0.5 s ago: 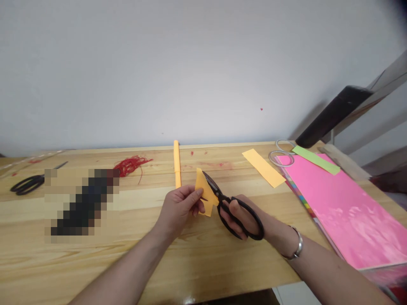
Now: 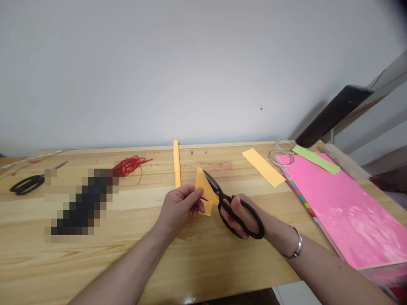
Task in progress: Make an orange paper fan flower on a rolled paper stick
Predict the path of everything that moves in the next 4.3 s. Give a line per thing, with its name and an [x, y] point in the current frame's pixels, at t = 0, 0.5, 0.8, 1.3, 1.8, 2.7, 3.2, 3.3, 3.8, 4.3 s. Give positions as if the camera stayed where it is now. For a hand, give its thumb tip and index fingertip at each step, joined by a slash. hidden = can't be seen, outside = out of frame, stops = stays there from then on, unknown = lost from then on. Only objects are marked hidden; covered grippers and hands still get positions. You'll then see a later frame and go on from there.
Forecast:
black-handled scissors: [232, 208] [233, 208] [233, 209] [233, 208] [233, 208] [235, 185] [233, 187] stops
orange paper triangle for pleating: [205, 186] [205, 187] [205, 187] [207, 188] [207, 188] [204, 185] [210, 190] [213, 192] [213, 198] [215, 208]
small orange paper triangle: hidden hidden hidden hidden hidden hidden hidden hidden [247, 175] [257, 177]
left hand: [203, 189]/[204, 196] [203, 190]/[205, 197] [203, 191]/[204, 197] [205, 191]/[207, 198] [204, 192]/[207, 198] [202, 189]/[204, 196] [206, 191]/[203, 201] [209, 194]/[204, 205] [210, 197]/[211, 203] [212, 204]/[215, 206]
right hand: [234, 198]/[229, 224] [236, 199]/[229, 225] [236, 198]/[229, 224] [236, 197]/[229, 224] [234, 196]/[228, 224] [230, 186]/[245, 193] [235, 186]/[240, 188] [232, 183]/[230, 185] [250, 174]/[254, 180] [232, 185]/[227, 179]

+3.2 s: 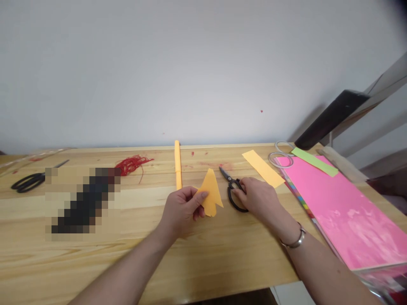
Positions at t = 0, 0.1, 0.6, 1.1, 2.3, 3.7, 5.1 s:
orange paper triangle for pleating: [211, 190] [213, 192] [213, 197] [215, 207] [214, 190] [216, 191] [212, 198]
small orange paper triangle: hidden hidden [247, 176] [256, 178] stops
left hand: [207, 191]/[203, 200] [209, 194]/[205, 205] [211, 197]/[211, 203] [212, 204]/[215, 206] [211, 199]/[211, 201] [213, 200]/[210, 201] [216, 203]/[218, 210]
right hand: [235, 187]/[240, 188] [232, 183]/[231, 185] [250, 175]/[254, 181] [232, 185]/[227, 180] [222, 199]/[222, 196] [224, 195]/[229, 185] [220, 203]/[224, 193]

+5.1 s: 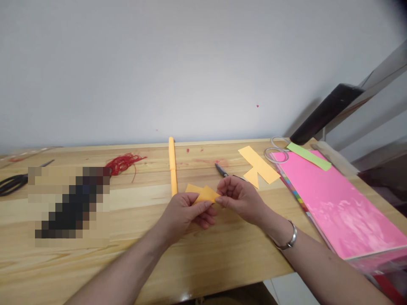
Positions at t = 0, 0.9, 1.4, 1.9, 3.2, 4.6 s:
orange paper triangle for pleating: [207, 196] [207, 195] [216, 186] [213, 189] [205, 194] [206, 195]
left hand: [212, 201]/[214, 208] [212, 201]/[214, 208] [204, 195]/[205, 200] [206, 194]/[211, 193] [210, 201]/[211, 209] [211, 203]/[213, 207]
right hand: [216, 201]/[220, 191] [212, 203]/[222, 206] [223, 189]/[230, 195] [220, 195]/[227, 200] [217, 201]/[215, 202] [217, 199]/[212, 195]

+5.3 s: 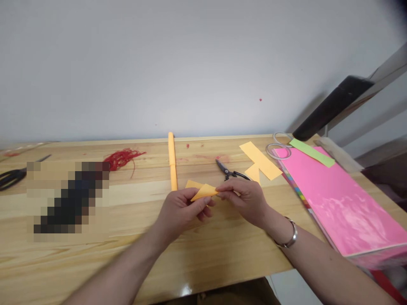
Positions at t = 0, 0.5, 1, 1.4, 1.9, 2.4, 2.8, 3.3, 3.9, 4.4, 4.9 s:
orange paper triangle for pleating: [205, 191] [207, 188] [209, 187] [211, 188] [212, 188] [214, 186] [215, 187] [214, 187] [211, 190] stops
left hand: [211, 198]/[213, 202] [208, 195]/[205, 186] [205, 195]/[203, 186] [205, 194]/[205, 190] [205, 195]/[208, 192] [205, 196]/[208, 193] [206, 196]/[209, 194] [206, 196]/[208, 192] [212, 198]/[213, 192] [211, 197]/[212, 192] [209, 196]/[209, 190]
right hand: [220, 192]/[217, 192] [221, 189]/[218, 190] [221, 189]/[217, 188] [221, 188]/[217, 189] [221, 188]/[218, 189] [221, 190]/[216, 184] [221, 191]/[217, 179] [221, 190]/[218, 186] stops

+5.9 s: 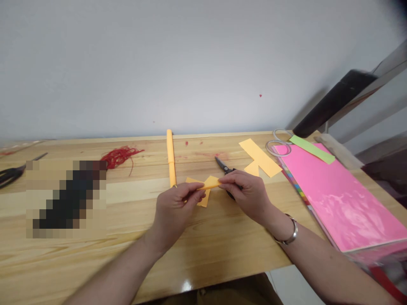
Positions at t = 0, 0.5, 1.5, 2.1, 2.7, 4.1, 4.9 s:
orange paper triangle for pleating: [211, 183] [212, 183] [213, 186] [212, 189] stops
left hand: [202, 191]/[204, 186] [201, 191]/[205, 188] [205, 194]/[208, 190] [206, 193]/[212, 188] [207, 193]/[213, 191] stops
right hand: [223, 183]/[217, 183] [222, 182]/[217, 182] [219, 186]/[215, 183] [217, 190]/[213, 186] [217, 189]/[214, 187] [219, 188]/[214, 190] [218, 189]/[216, 192]

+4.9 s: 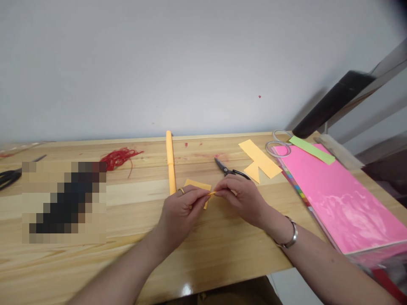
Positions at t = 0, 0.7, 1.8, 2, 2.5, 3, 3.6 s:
left hand: [208, 196]/[213, 195] [205, 194]/[209, 191] [207, 198]/[213, 195] [202, 193]/[207, 193] [201, 192]/[205, 186] [205, 195]/[208, 199] [200, 192]/[203, 197]
right hand: [218, 190]/[216, 193] [223, 185]/[222, 189] [218, 192]/[216, 197] [224, 185]/[223, 191] [223, 185]/[225, 191] [219, 189]/[221, 194] [231, 174]/[228, 177]

